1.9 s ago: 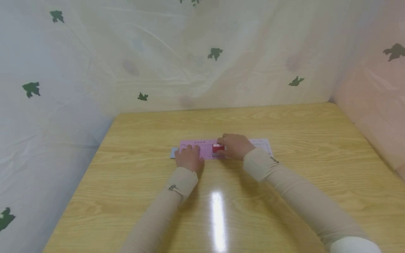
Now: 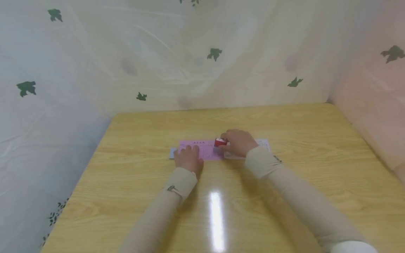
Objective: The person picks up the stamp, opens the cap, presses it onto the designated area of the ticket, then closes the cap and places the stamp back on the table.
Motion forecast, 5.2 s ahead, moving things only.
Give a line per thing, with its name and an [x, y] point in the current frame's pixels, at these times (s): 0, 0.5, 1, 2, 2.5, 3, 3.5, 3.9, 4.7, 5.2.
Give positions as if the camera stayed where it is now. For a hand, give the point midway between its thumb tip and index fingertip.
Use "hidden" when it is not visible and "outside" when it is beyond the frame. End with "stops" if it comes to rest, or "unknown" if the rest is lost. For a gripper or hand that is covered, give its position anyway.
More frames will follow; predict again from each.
red and grey stamp: [220, 144] [224, 145] [224, 146] [226, 145] [228, 146] [228, 145] [230, 145] stops
left hand: [200, 154] [199, 154] [199, 154] [196, 152] [190, 150] [185, 150] [181, 150] [177, 152] stops
right hand: [221, 147] [225, 147] [225, 148] [227, 148] [228, 148] [230, 147] [231, 148] stops

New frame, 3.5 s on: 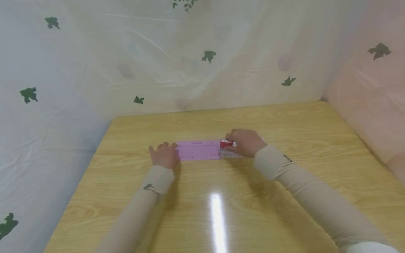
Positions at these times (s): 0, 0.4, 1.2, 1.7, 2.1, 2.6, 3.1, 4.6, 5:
red and grey stamp: [226, 145] [227, 145] [228, 145] [228, 147] [229, 147] [231, 149] [232, 149] [236, 148] [235, 147]
translucent pale blue stamp cap: hidden hidden [174, 152] [173, 153] [173, 154] [172, 155] [171, 155] [185, 149] [189, 149]
left hand: [178, 151] [174, 153] [173, 153] [173, 154] [172, 155] [171, 156] [171, 155] [187, 150] [191, 149]
right hand: [227, 147] [229, 147] [229, 148] [230, 148] [230, 150] [232, 151] [233, 151] stops

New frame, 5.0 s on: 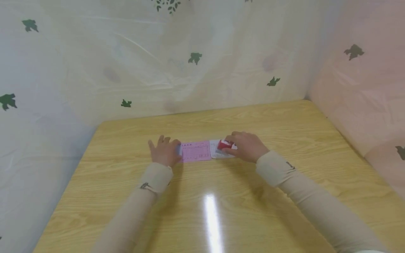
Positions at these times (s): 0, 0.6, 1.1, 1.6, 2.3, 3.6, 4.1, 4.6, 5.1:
red and grey stamp: [224, 146] [223, 146] [222, 144] [222, 142] [224, 140] stops
translucent pale blue stamp cap: [179, 150] [184, 148] [188, 148] [192, 147] hidden [210, 146] [212, 146] [214, 146] [215, 145]
left hand: [181, 150] [186, 148] [191, 147] [195, 147] unknown
right hand: [225, 149] [223, 148] [223, 146] [224, 144] [224, 142] [224, 140] [226, 141] stops

